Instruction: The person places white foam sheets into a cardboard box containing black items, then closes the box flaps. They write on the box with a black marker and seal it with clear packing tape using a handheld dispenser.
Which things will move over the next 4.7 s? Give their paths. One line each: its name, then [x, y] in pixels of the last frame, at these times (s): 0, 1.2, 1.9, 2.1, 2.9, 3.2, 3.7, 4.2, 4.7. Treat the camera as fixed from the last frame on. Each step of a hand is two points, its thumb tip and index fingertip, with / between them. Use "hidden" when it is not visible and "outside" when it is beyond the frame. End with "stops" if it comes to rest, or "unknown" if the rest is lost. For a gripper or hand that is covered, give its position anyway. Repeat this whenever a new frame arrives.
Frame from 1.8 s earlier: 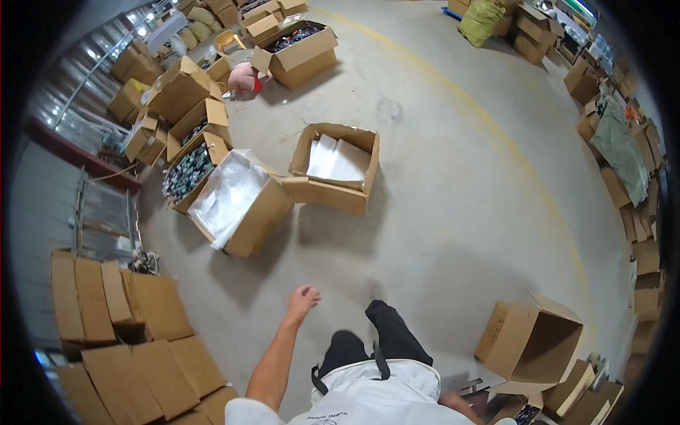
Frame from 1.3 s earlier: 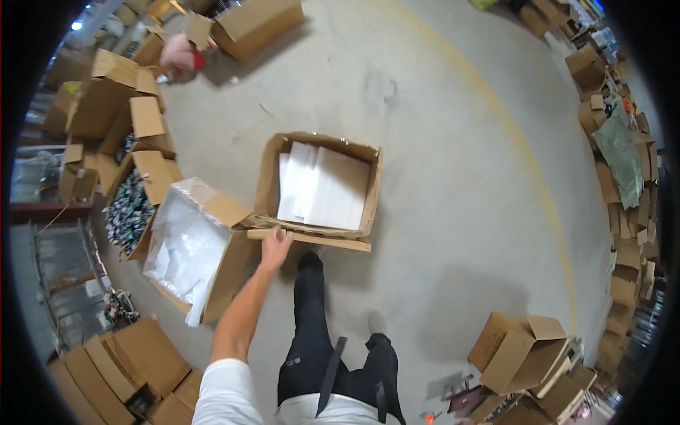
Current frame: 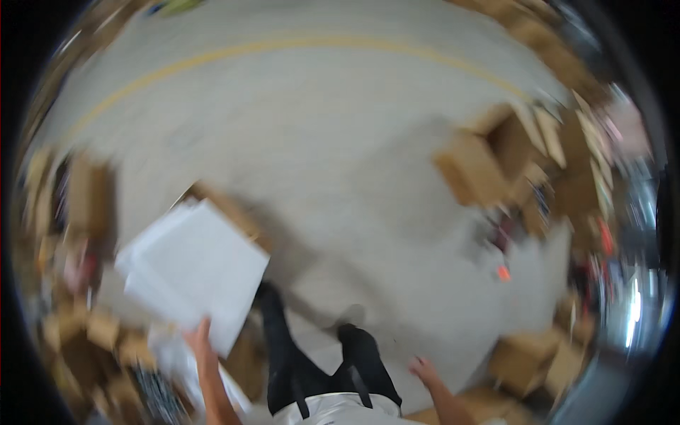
stack of white foam sheets: [197, 271] [326, 298] [338, 303] [344, 316] [549, 332] [570, 330] [586, 294] [580, 269] [558, 211]
left hand: [207, 318]/[197, 313] [253, 299]/[262, 294] [194, 285]/[190, 275] [246, 330]/[248, 314] [560, 297]/[551, 298] [589, 268]/[583, 280] [592, 258]/[584, 263] [580, 256]/[572, 254] [556, 195]/[548, 188]
right hand: [410, 361]/[408, 366] [388, 319]/[395, 300] [408, 343]/[411, 325] [416, 351]/[413, 327] [561, 363]/[561, 351] [571, 368]/[570, 359] [587, 325]/[582, 319] [590, 285]/[586, 285] [570, 225]/[564, 227]

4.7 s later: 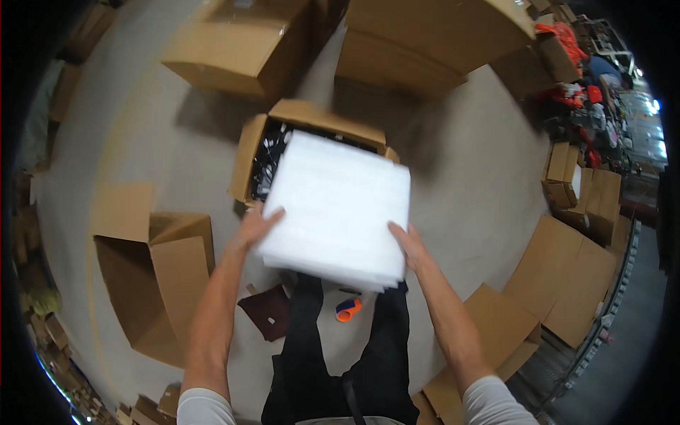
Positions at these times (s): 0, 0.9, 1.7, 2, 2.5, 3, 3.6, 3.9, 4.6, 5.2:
stack of white foam sheets: [336, 209] [317, 146] [312, 167] [317, 174] [317, 172] [313, 180] [330, 197] [312, 175] [308, 169] [318, 178]
single white foam sheet: hidden hidden hidden hidden hidden [322, 220] [312, 181] [251, 147] [222, 201] [270, 178]
left hand: [281, 213]/[264, 204] [299, 211]/[286, 184] [303, 237]/[314, 212] [314, 197]/[321, 167] [318, 181]/[314, 151] [307, 201]/[313, 184] [256, 151]/[249, 143] [202, 149]/[213, 146] [221, 170]/[237, 167] [234, 144]/[244, 144]
right hand: [388, 226]/[389, 218] [370, 173]/[380, 165] [309, 150]/[318, 130] [309, 147]/[315, 128] [389, 219]/[398, 222] [333, 230]/[355, 219] [343, 207]/[347, 193] [326, 199]/[342, 194] [307, 191]/[319, 185] [281, 209]/[273, 216]

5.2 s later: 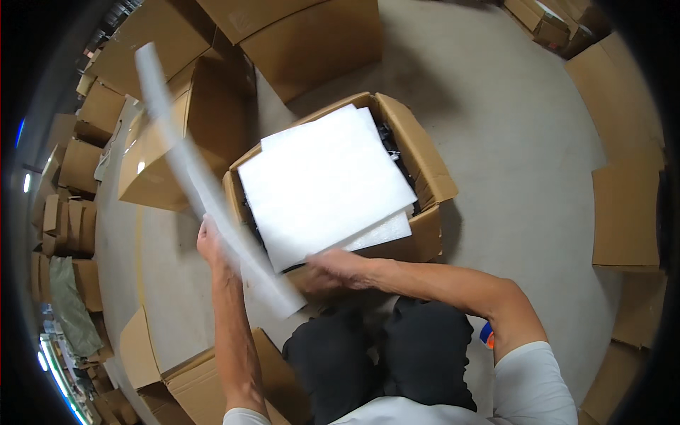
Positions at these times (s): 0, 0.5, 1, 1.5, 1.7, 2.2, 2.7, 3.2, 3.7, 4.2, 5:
stack of white foam sheets: [324, 186] [334, 183] [332, 172] [325, 179] [338, 177] [329, 187] [287, 196] [283, 213] stops
single white foam sheet: [207, 191] [337, 180] [334, 157] [319, 166] [341, 168] [326, 187] [281, 197] [283, 213] stops
cardboard box of black items with white label: [338, 193] [338, 193] [338, 193] [338, 193] [338, 193] [345, 201] [331, 200] [324, 201] [332, 192] [329, 201] [339, 213]
left hand: [205, 217]/[219, 213] [283, 188]/[260, 170] [314, 170]/[301, 155] [310, 146]/[295, 132] [340, 191]/[323, 159] [338, 198]/[321, 170] [312, 200]/[304, 184] [225, 277]/[221, 258] [294, 288]/[290, 259] [271, 284]/[260, 267] [267, 286]/[274, 264]
right hand: [308, 257]/[308, 274] [384, 272]/[384, 264] [388, 210]/[392, 201] [347, 251]/[345, 206] [351, 247]/[351, 202] [480, 176]/[464, 167] [359, 248]/[358, 200] [361, 250]/[356, 203] [424, 226]/[406, 201] [430, 208]/[411, 198] [430, 216]/[416, 196]

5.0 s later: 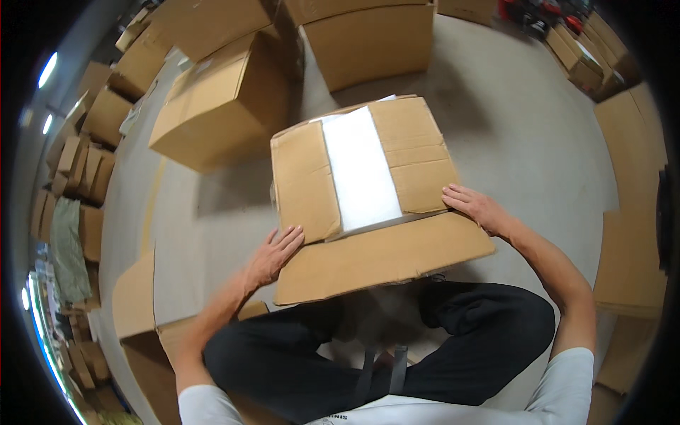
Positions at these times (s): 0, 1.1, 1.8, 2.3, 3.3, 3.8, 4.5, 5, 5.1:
cardboard box of black items with white label: [370, 200] [345, 165] [363, 172] [374, 184] [354, 172] [366, 176] stops
black marker: hidden hidden hidden [496, 273] [488, 313] [497, 323] [366, 162] [406, 169] [383, 189]
left hand: [287, 254]/[299, 234] [246, 114]/[269, 118] [349, 117]/[339, 112] [380, 118]/[358, 114] [332, 168]/[323, 148] [351, 161]/[345, 147] [343, 159]/[351, 161] [326, 148]/[343, 156] [327, 149]/[341, 156]
right hand: [456, 215]/[447, 195] [372, 204]/[372, 173] [364, 181]/[374, 148] [386, 233]/[374, 209] [477, 307]/[481, 314] [481, 321]/[487, 327] [355, 160]/[352, 163] [388, 166]/[389, 173] [374, 185]/[377, 188]

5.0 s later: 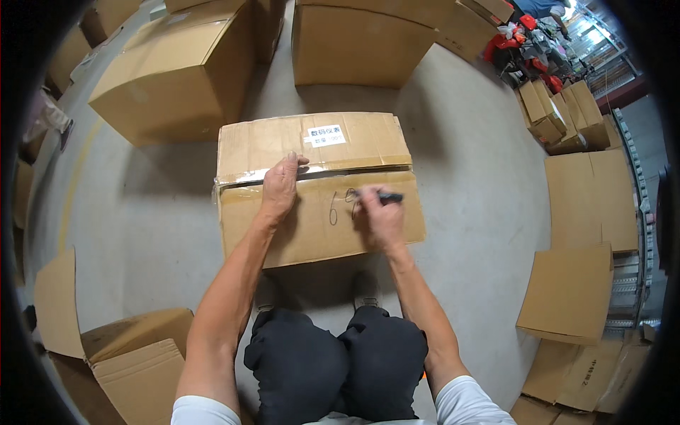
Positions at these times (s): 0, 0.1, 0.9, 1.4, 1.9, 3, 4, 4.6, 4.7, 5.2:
black marker: [381, 198] [352, 214] [356, 140] [353, 145] [356, 147] [365, 147] [358, 145] [358, 144] [357, 142] [267, 131]
left hand: [294, 153]/[308, 165] [294, 154]/[305, 164] [278, 184]/[269, 189] [282, 184]/[272, 189] [282, 184]/[272, 190] [282, 183]/[272, 190] [268, 188]/[258, 195] stops
right hand: [361, 190]/[358, 196] [342, 207]/[342, 210] [340, 141]/[341, 141] [343, 141]/[343, 145] [345, 145]/[347, 147] [354, 142]/[356, 144] [346, 140]/[350, 141] [350, 138]/[352, 139] [348, 137]/[349, 137] [262, 133]/[265, 131]

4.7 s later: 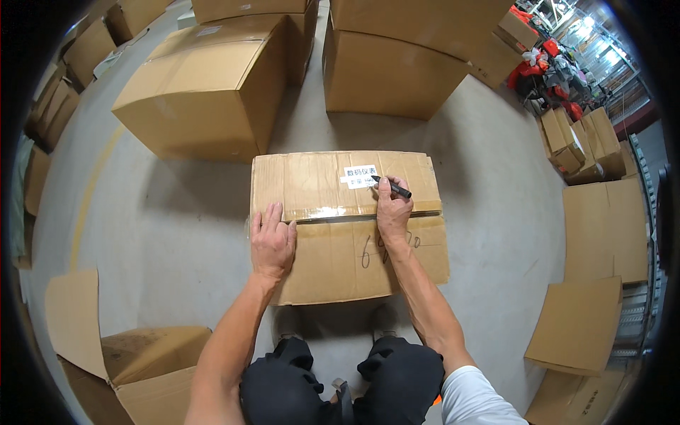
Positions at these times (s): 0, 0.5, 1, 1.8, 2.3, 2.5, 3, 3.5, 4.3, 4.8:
black marker: [392, 186] [307, 171] [304, 169] [306, 171] [313, 168] [317, 169] [322, 166] [325, 168] stops
right hand: [382, 179]/[383, 178] [296, 168]/[298, 165] [293, 168]/[295, 167] [297, 170]/[298, 174] [306, 165]/[307, 170] [305, 165]/[306, 169] [311, 163]/[312, 164] [314, 167]/[314, 171] [318, 164]/[321, 167] [318, 164]/[321, 169]

